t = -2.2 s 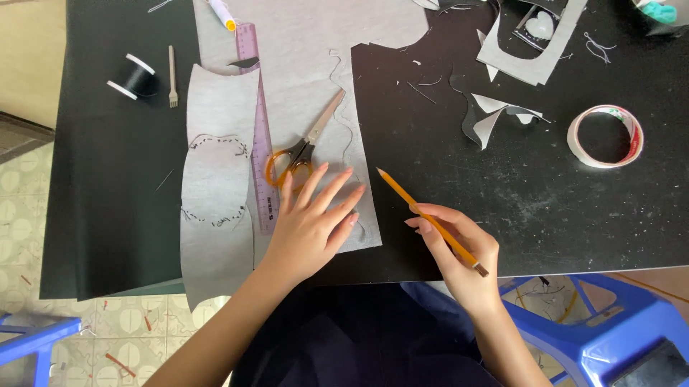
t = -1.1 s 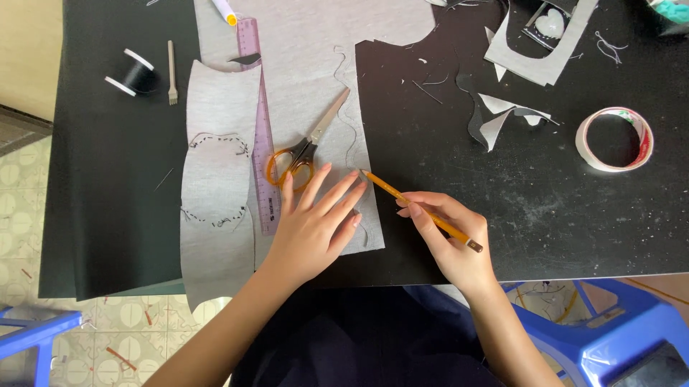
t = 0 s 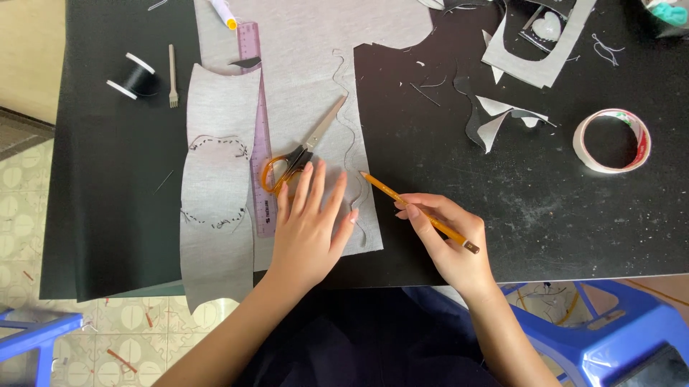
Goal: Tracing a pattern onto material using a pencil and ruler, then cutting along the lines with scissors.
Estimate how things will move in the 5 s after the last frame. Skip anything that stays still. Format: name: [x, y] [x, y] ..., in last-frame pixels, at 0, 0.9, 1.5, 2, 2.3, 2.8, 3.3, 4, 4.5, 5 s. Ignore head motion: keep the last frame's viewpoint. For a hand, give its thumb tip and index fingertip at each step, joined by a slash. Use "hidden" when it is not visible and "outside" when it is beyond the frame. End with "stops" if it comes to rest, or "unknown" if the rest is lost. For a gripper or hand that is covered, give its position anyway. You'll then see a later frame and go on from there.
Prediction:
orange-handled scissors: [304, 149] [280, 138] stops
wavy gray template strip: [349, 149] [349, 149] [342, 150] [334, 149] [338, 149] [346, 146] stops
left hand: [355, 215]/[345, 176] [356, 149]/[354, 114] [347, 151]/[339, 117] [332, 148]/[332, 115] [337, 146]/[337, 115] [345, 141]/[348, 110] [348, 142]/[349, 112] [352, 144]/[350, 109] [353, 145]/[350, 111] [359, 184]/[351, 142]

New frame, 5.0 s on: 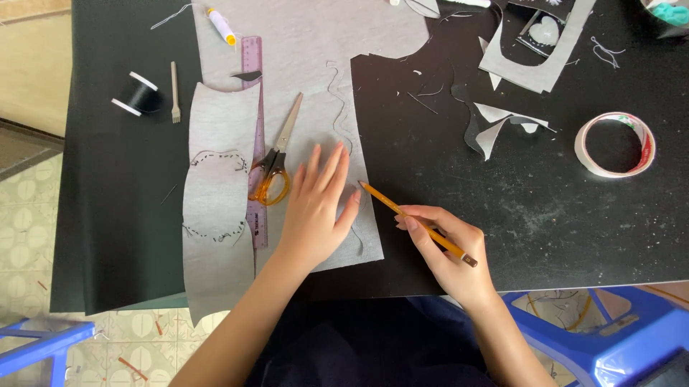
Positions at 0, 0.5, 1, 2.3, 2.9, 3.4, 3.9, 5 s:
orange pencil: [418, 223] [418, 224] [418, 227] [414, 265] [408, 271] [407, 275] [405, 277] [414, 286]
right hand: [406, 222]/[400, 208] [405, 221]/[401, 209] [405, 225]/[401, 212] [407, 264]/[397, 252] [400, 271]/[394, 257] [397, 275]/[392, 260] [395, 277]/[391, 262] [401, 288]/[394, 276]

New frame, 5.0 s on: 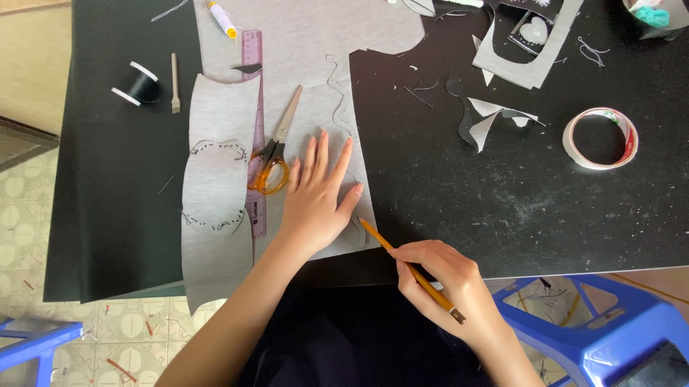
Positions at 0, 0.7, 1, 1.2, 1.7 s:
orange pencil: [411, 269] [419, 290] [419, 301] [422, 327] [512, 269]
wavy gray template strip: [346, 147] [346, 147] [346, 147] [346, 147] [315, 144]
right hand: [399, 271]/[392, 259] [407, 289]/[398, 278] [404, 299]/[396, 289] [408, 322]/[396, 310] [526, 270]/[499, 243]

